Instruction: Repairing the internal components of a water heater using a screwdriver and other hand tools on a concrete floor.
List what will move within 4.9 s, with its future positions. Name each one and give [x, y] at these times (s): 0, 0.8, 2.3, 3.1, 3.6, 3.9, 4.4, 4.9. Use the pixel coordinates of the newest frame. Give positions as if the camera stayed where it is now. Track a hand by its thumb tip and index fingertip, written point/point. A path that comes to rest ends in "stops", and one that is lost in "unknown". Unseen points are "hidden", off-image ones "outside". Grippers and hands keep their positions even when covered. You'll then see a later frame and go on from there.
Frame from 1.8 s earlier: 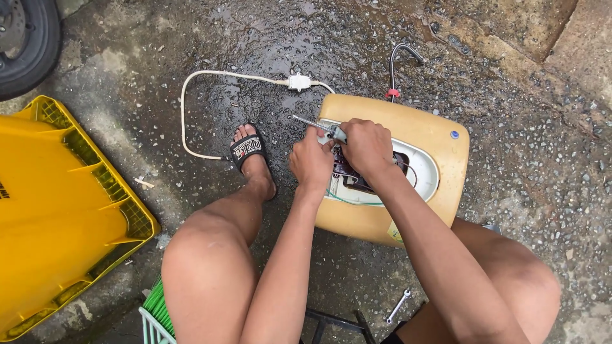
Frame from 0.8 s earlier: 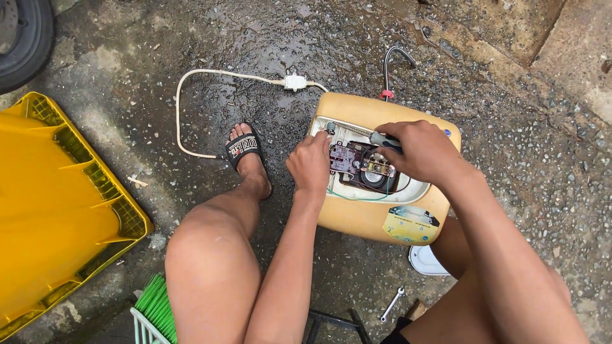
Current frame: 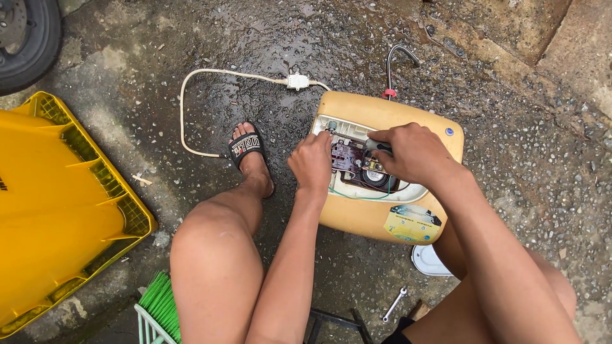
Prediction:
grey and navy handled screwdriver: [373, 144] [361, 137] [353, 129] [349, 129] [347, 132] hidden hidden hidden
left hand: [331, 140]/[329, 139] [331, 138]/[327, 138] [332, 138]/[327, 139] [332, 138]/[328, 139] [329, 139]/[328, 138] [327, 141]/[327, 138] [328, 138]/[327, 135] [351, 127]/[337, 101]
right hand: [379, 154]/[372, 141] [378, 144]/[373, 137] [352, 107]/[373, 107] [360, 122]/[364, 124] [345, 116]/[369, 116] [349, 104]/[368, 110] [335, 118]/[343, 109] [340, 119]/[347, 109]

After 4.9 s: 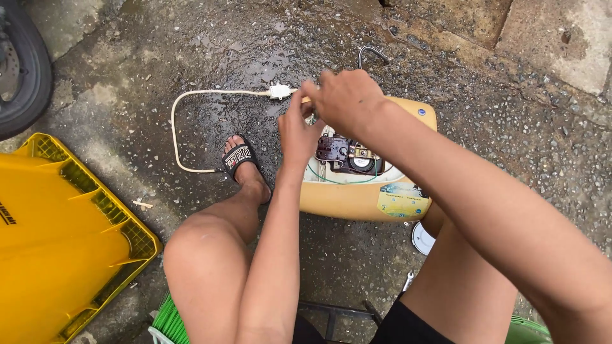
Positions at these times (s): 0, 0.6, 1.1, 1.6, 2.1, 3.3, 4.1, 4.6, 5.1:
left hand: [329, 114]/[313, 93] [333, 117]/[323, 88] [329, 120]/[333, 106] [315, 116]/[320, 105] [324, 119]/[323, 103] [336, 114]/[337, 97] [343, 116]/[338, 96] [332, 121]/[327, 95] [328, 115]/[328, 89]
right hand: [317, 107]/[322, 98] [312, 107]/[324, 100] [318, 95]/[336, 99] [313, 96]/[314, 104] [313, 99]/[332, 103] [333, 99]/[343, 103] [319, 95]/[351, 110] [308, 106]/[336, 91] [332, 102]/[329, 87]

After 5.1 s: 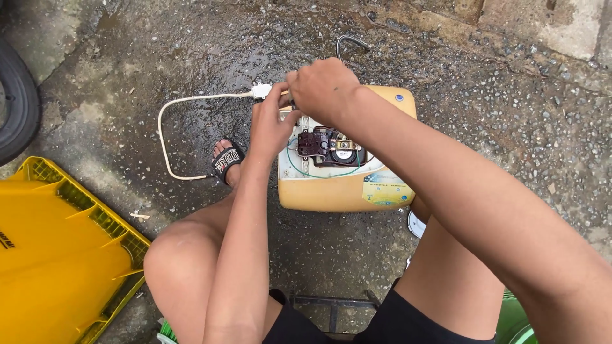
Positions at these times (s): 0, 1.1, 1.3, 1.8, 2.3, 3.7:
grey and navy handled screwdriver: [293, 103] [290, 115] hidden hidden hidden [276, 90]
left hand: [300, 114]/[297, 88] [305, 113]/[301, 88] [305, 117]/[294, 82] [309, 116]/[300, 80] [303, 115]/[305, 76] [293, 93]/[291, 95]
right hand: [303, 101]/[299, 86] [296, 99]/[300, 94] [292, 98]/[308, 100] [284, 107]/[301, 96] [303, 107]/[310, 91] [350, 103]/[364, 81]

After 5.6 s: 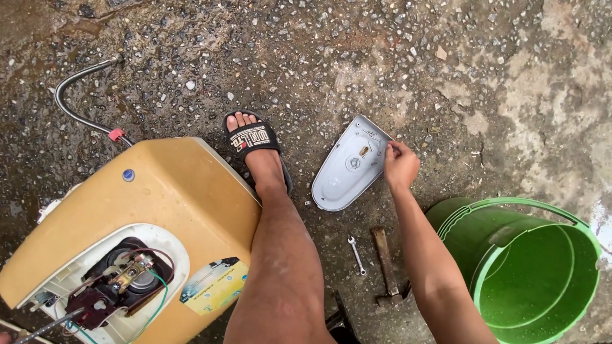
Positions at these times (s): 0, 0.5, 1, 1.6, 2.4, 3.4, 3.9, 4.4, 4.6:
small metal screw: hidden hidden [371, 171] outside outside outside outside outside outside
right hand: [386, 150]/[386, 146] [371, 171]/[373, 168] [369, 176]/[369, 170] outside outside outside outside outside outside

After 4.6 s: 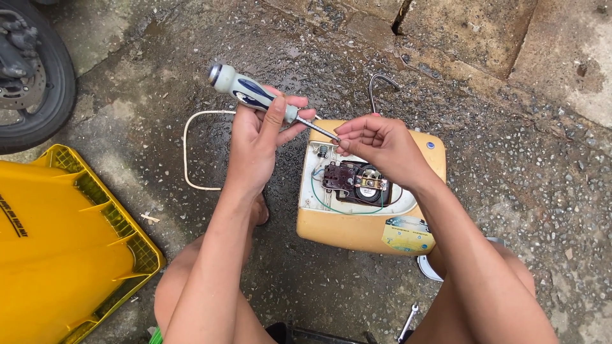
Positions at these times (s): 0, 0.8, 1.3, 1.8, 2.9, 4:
grey and navy handled screwdriver: [274, 105] [272, 106] [271, 106] [295, 115] [320, 130] hidden
left hand: [277, 97]/[280, 95] [273, 98]/[277, 96] [274, 99]/[277, 97] [313, 123]/[312, 113] [328, 142]/[326, 134] [337, 154]/[324, 122]
right hand: [343, 146]/[338, 132] [344, 146]/[340, 131] [342, 149]/[337, 134] [337, 154]/[332, 136] [339, 141]/[335, 130] [324, 131]/[334, 133]

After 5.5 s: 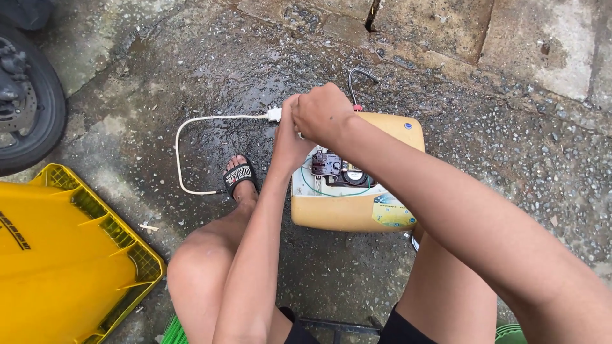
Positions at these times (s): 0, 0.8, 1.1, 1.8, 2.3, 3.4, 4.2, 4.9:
grey and navy handled screwdriver: hidden [298, 131] hidden hidden hidden hidden [283, 113] [329, 200]
left hand: [320, 135]/[305, 101] [318, 136]/[304, 107] [320, 136]/[304, 109] [314, 136]/[302, 107] [307, 135]/[303, 119] [307, 135]/[309, 107] [300, 126]/[299, 118] [342, 205]/[334, 204]
right hand: [305, 117]/[308, 109] [301, 122]/[312, 117] [294, 122]/[308, 116] [290, 121]/[303, 116] [297, 113]/[304, 115] [304, 120]/[307, 116] [307, 121]/[330, 108] [471, 330]/[463, 329]

